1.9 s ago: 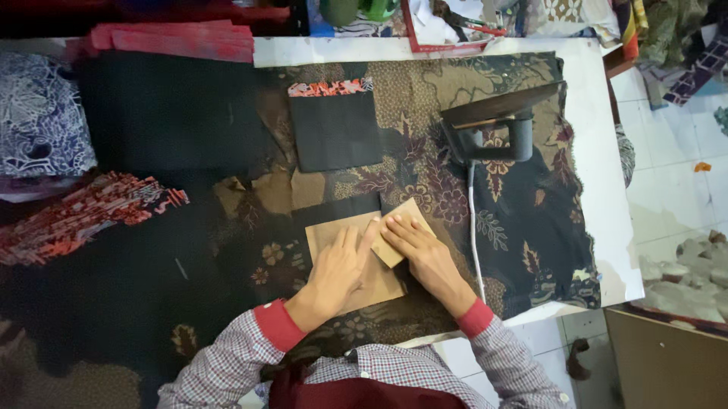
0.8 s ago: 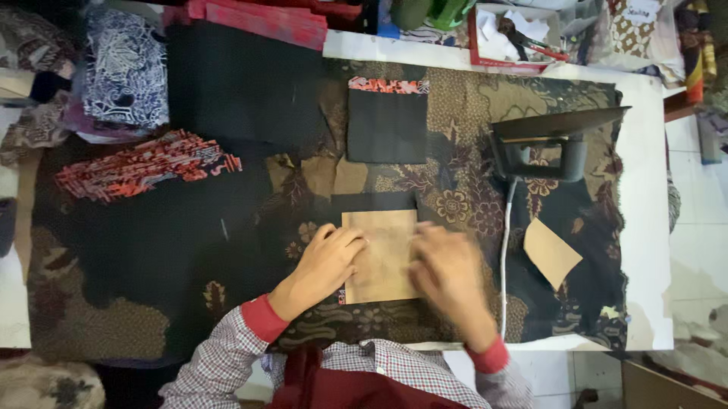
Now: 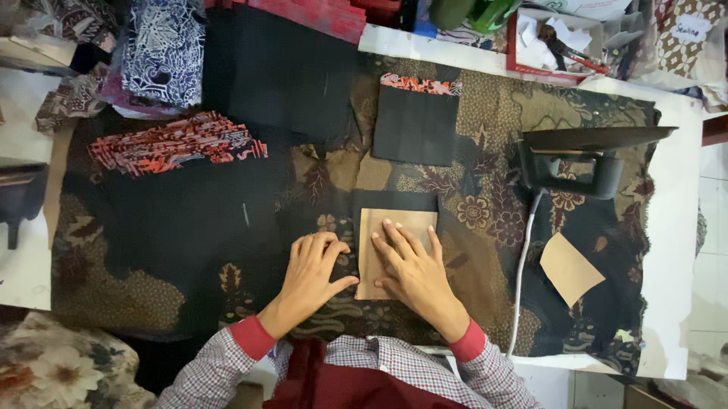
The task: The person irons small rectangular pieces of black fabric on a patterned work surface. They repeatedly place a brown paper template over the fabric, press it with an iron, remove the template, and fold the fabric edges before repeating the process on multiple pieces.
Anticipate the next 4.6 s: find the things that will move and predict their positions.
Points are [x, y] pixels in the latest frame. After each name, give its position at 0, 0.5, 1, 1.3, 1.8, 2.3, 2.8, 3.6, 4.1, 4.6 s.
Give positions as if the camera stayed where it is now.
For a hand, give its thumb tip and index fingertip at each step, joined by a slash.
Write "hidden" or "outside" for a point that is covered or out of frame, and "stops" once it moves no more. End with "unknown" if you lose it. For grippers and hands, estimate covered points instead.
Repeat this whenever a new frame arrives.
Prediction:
electric clothes iron: [580, 157] [580, 157] [580, 157] [579, 145] [421, 305] [390, 316] [383, 290] [379, 269] [382, 236] [482, 190]
left hand: [354, 280]/[345, 249] [360, 285]/[363, 244] [358, 282]/[367, 240] [359, 279]/[368, 235] [357, 278]/[365, 236] [354, 251]/[367, 239] [362, 227]/[372, 227] [381, 199]/[381, 196] [354, 219]/[357, 212] [374, 285]/[380, 271]
right hand: [379, 283]/[376, 234] [380, 283]/[376, 234] [507, 222]/[554, 208] [562, 171]/[583, 157] [437, 315]/[454, 295] [391, 327]/[415, 316] [381, 296]/[405, 292] [379, 272]/[403, 271] [382, 228]/[406, 228] [503, 200]/[515, 189]

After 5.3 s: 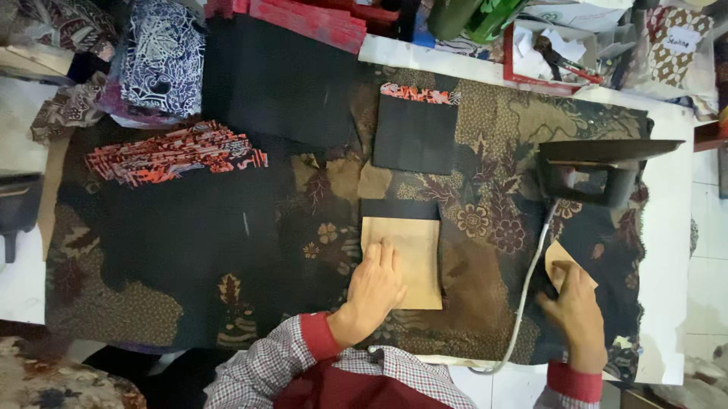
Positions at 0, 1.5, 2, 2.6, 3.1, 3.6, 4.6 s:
small brown paper piece: [566, 268] [377, 224] [437, 172] [510, 179] stops
black fabric pocket with red patterned trim: [399, 209] [399, 209] [399, 209] [413, 213] [411, 211] [416, 216] [409, 219]
left hand: [399, 283]/[387, 251] [419, 287]/[416, 282] [419, 266]/[419, 260] [429, 262]/[446, 242] stops
right hand: [544, 295]/[560, 266] [389, 244]/[362, 233] [459, 212]/[447, 175] [446, 220]/[453, 211] [447, 216]/[450, 205] [453, 230]/[455, 215] [568, 209]/[617, 209]

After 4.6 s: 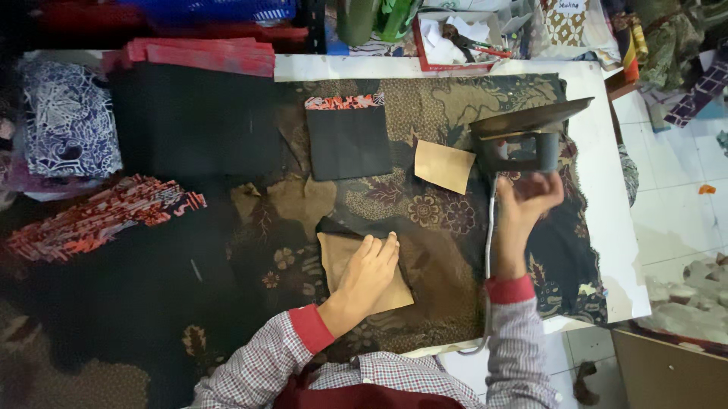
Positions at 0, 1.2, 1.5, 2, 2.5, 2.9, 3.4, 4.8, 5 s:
electric clothes iron: [521, 135] [521, 135] [521, 135] [521, 135] [521, 135] [521, 135] [521, 135] [364, 221] [372, 226]
black fabric pocket with red patterned trim: [353, 228] [333, 230] [333, 230] [321, 227] [316, 229] [315, 229] [318, 232] hidden hidden
left hand: [384, 268]/[394, 241] [318, 253]/[318, 244] [314, 248]/[306, 239] [314, 251]/[313, 241] [315, 264]/[312, 241] [319, 265]/[314, 245] [320, 262]/[314, 250] [325, 268]/[308, 236] [325, 268]/[315, 238]
right hand: [496, 182]/[537, 170] [389, 247]/[396, 213] [344, 259]/[330, 237] [333, 236]/[330, 215] [316, 234]/[314, 224] [321, 241]/[314, 230] [321, 251]/[312, 236] [344, 246]/[369, 224] [354, 248]/[380, 230]

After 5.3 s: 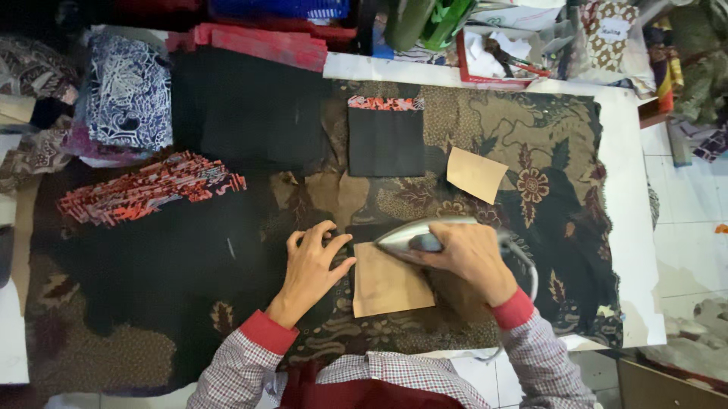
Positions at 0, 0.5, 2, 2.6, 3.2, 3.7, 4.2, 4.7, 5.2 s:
electric clothes iron: [432, 241] [573, 181] [572, 173] stops
large brown paper template: [391, 276] [391, 276] [391, 276] [391, 276] [386, 282] [481, 203] stops
small brown paper piece: [475, 175] [475, 175] [378, 226] [460, 224] [534, 229] stops
black fabric pocket with red patterned trim: [370, 234] [370, 234] [370, 234] [370, 234] [370, 234] [370, 234] [370, 234] [385, 269] [406, 277]
left hand: [351, 262]/[347, 237] [349, 262]/[344, 238] [349, 262]/[341, 237] [347, 258]/[352, 232] [347, 253]/[352, 234] [344, 294]/[345, 284] [343, 314]/[352, 306] [359, 309]/[364, 301] [368, 275]/[367, 265]
right hand: [413, 252]/[435, 240] [586, 192]/[586, 189] [390, 253]/[369, 224] [443, 254]/[450, 221] [433, 317]/[416, 301] [494, 274]/[493, 243] [437, 306]/[428, 290] [418, 321]/[424, 292] [462, 255]/[457, 243]

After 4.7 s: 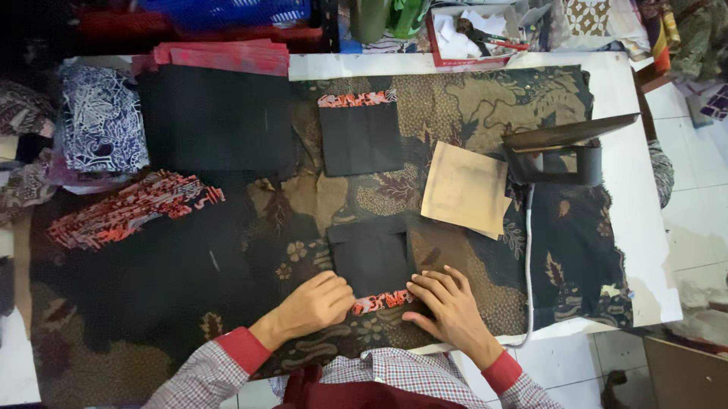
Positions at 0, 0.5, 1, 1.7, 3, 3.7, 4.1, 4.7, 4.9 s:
electric clothes iron: [559, 149] [559, 149] [559, 149] [466, 256] [512, 224] [484, 250] [552, 140] stops
black fabric pocket with red patterned trim: [372, 265] [392, 283] [364, 256] [353, 256] [363, 255] [366, 255] [366, 256] [362, 257] [365, 212]
left hand: [345, 307]/[349, 299] [340, 273]/[339, 264] [321, 227]/[317, 223] [324, 229]/[319, 227] [323, 226]/[318, 224] [323, 227]/[317, 225] [320, 226]/[317, 222] [317, 224]/[315, 219] [316, 183]/[313, 179]
right hand: [407, 315]/[411, 285] [439, 246]/[434, 233] [509, 195]/[547, 189] [457, 259]/[489, 258] [490, 233]/[507, 216] [485, 249]/[488, 231] [564, 148]/[566, 141] [377, 199]/[384, 194] [389, 159]/[391, 162]

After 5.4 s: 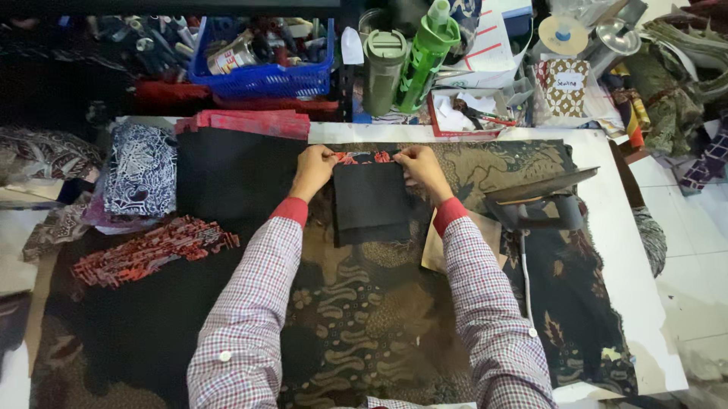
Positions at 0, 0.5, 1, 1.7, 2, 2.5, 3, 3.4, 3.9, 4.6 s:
left hand: [336, 155]/[333, 154] [335, 155]/[333, 153] [335, 206]/[324, 200] [339, 210]/[342, 200] [338, 216]/[338, 211] [337, 221]/[340, 212] [341, 225]/[348, 215] [346, 219]/[349, 215] [313, 201]/[321, 191] [336, 214]/[326, 196]
right hand: [396, 155]/[397, 160] [396, 158]/[404, 155] [413, 191]/[417, 186] [408, 212]/[401, 206] [409, 216]/[406, 208] [409, 215]/[405, 211] [408, 218]/[403, 209] [409, 217]/[405, 210] [417, 209]/[407, 192] [366, 219]/[368, 188]

